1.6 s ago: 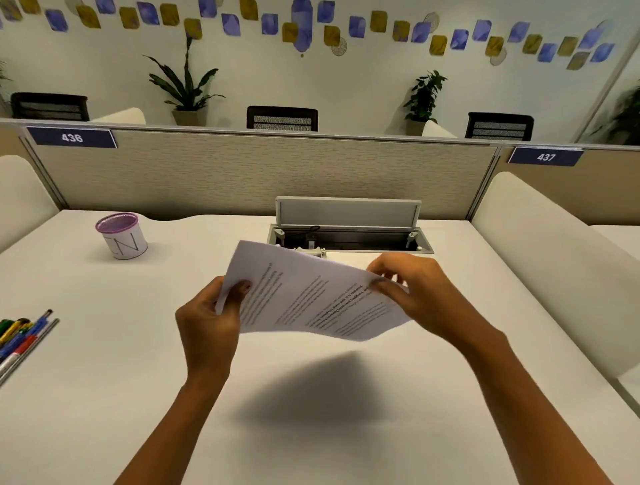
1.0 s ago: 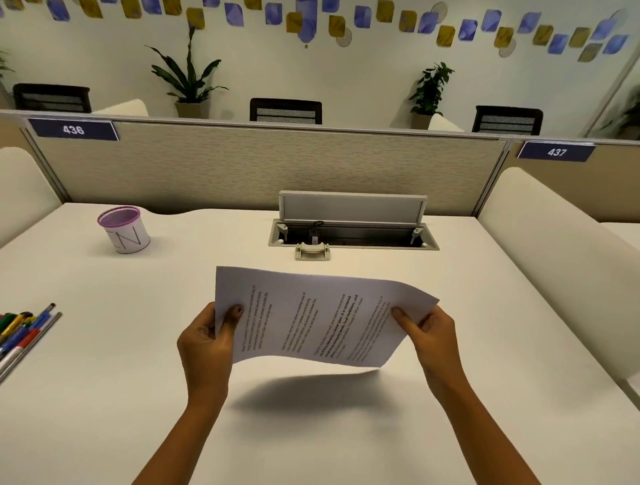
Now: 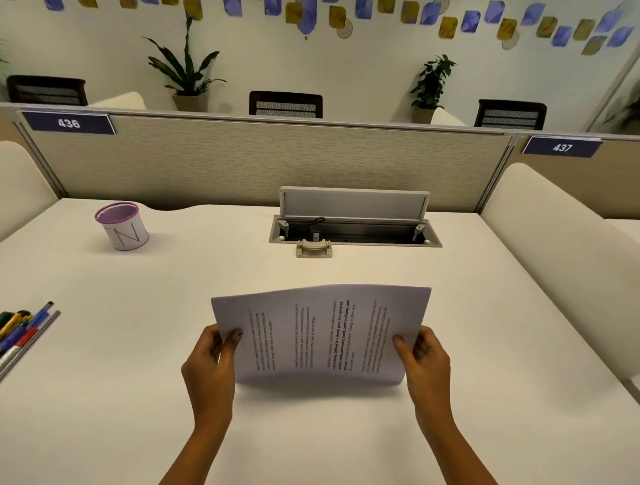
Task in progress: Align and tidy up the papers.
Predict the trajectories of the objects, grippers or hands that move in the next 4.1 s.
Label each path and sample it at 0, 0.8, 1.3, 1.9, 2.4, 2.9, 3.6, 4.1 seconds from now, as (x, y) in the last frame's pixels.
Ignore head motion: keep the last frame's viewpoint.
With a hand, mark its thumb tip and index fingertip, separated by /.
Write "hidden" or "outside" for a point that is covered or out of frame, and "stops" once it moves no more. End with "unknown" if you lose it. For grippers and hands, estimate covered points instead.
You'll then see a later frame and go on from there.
stack of printed papers: (320, 333) (327, 298) (326, 297) (330, 306) (324, 311) (317, 305) (318, 317) (327, 333)
left hand: (233, 332)/(234, 329) (274, 279)/(272, 274) (259, 289)/(267, 295) (270, 321)/(272, 326) (265, 333)/(268, 338) (236, 279)/(214, 247) (238, 302)/(242, 306) (248, 329)/(249, 322)
right hand: (398, 338)/(401, 331) (376, 240)/(376, 227) (387, 293)/(387, 282) (382, 324)/(380, 314) (376, 335)/(374, 333) (366, 296)/(372, 282) (410, 304)/(408, 294) (400, 330)/(405, 318)

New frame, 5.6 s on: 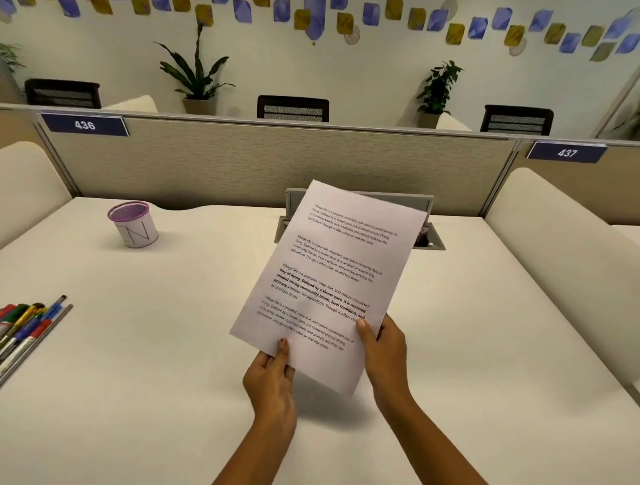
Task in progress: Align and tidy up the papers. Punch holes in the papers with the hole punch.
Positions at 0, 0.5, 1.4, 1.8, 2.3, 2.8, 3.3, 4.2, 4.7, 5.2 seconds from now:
stack of printed papers: (328, 282) (361, 307) (376, 329) (374, 333) (376, 329) (376, 326) (359, 330) (347, 327) stops
grey metal hole punch: (317, 248) (317, 248) (317, 248) (323, 245) (313, 278) (300, 315) stops
left hand: (284, 341)/(283, 335) (251, 362)/(259, 355) (319, 249)/(316, 259) (322, 244)/(315, 248) (303, 277)/(302, 281) (291, 312)/(292, 316) (292, 310)/(292, 316) (292, 312)/(292, 317) (289, 317)/(281, 317) (290, 318)/(278, 314)
right hand: (360, 320)/(360, 309) (400, 330)/(395, 324) (416, 321)/(424, 339) (417, 323)/(422, 339) (417, 325)/(415, 336) (419, 328)/(414, 325) (402, 330)/(396, 329) (392, 329)/(386, 327) stops

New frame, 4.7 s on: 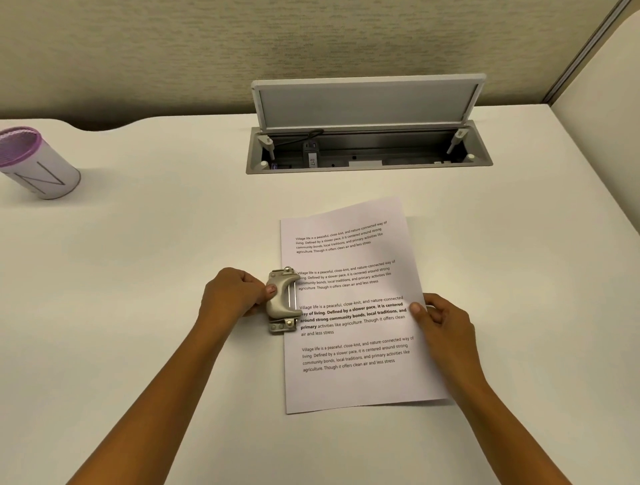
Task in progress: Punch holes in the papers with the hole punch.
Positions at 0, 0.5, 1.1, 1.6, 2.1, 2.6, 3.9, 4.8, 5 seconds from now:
stack of printed papers: (353, 302) (354, 301) (354, 300) (354, 301) (371, 297) (403, 268) (408, 310) (495, 228) (499, 220)
grey metal hole punch: (284, 300) (283, 300) (283, 300) (283, 300) (281, 303) (283, 355) stops
left hand: (273, 292)/(262, 294) (274, 292)/(256, 292) (270, 294)/(255, 294) (265, 295)/(254, 298) (272, 281)/(257, 286) (307, 275)/(308, 258) (327, 378)/(311, 326) (370, 360)/(357, 315) (372, 363)/(358, 316)
right hand: (415, 304)/(406, 301) (415, 305)/(406, 301) (414, 305)/(405, 301) (414, 305)/(406, 301) (432, 304)/(424, 301) (488, 299)/(481, 295) (487, 374)/(485, 383) (577, 291)/(574, 274) (576, 269)/(572, 254)

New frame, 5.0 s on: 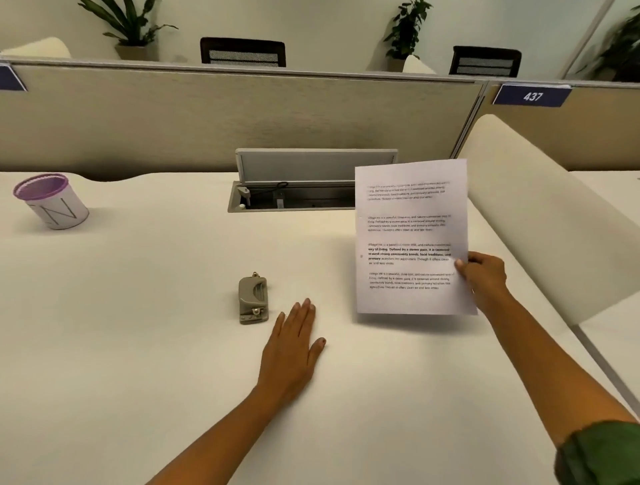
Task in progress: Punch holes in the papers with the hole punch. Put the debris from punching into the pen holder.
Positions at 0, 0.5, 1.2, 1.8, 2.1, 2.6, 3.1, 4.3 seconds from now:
stack of printed papers: (412, 240) (407, 259) stops
grey metal hole punch: (253, 298) (253, 298) (253, 298) (251, 293) (245, 293) (200, 311) stops
left hand: (320, 335)/(310, 302) (318, 334)/(310, 301) (302, 311)/(297, 286) (243, 287)/(240, 292) (234, 289)/(235, 292) (185, 303)/(187, 308) (164, 315)/(142, 307) (162, 327)/(140, 309)
right hand: (457, 265)/(455, 257) (452, 265)/(455, 266) (383, 276)/(385, 264) (309, 319)/(328, 289) (309, 320)/(329, 290) (310, 319)/(328, 289) (297, 290)/(298, 291) (276, 286)/(271, 283)

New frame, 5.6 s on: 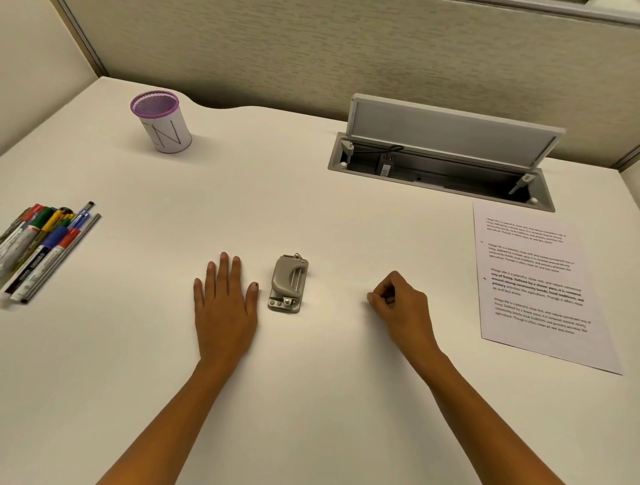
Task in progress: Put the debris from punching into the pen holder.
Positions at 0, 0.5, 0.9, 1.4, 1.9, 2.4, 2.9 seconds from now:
left hand: (250, 287)/(232, 262) (247, 287)/(232, 261) (244, 287)/(232, 261) (199, 269)/(200, 245) (149, 215)/(148, 192) stops
right hand: (374, 296)/(380, 299) (396, 282)/(384, 301) (392, 259)/(380, 288) (293, 203)/(283, 226) (199, 134)/(190, 154) (148, 65)/(152, 82) (151, 72)/(150, 79)

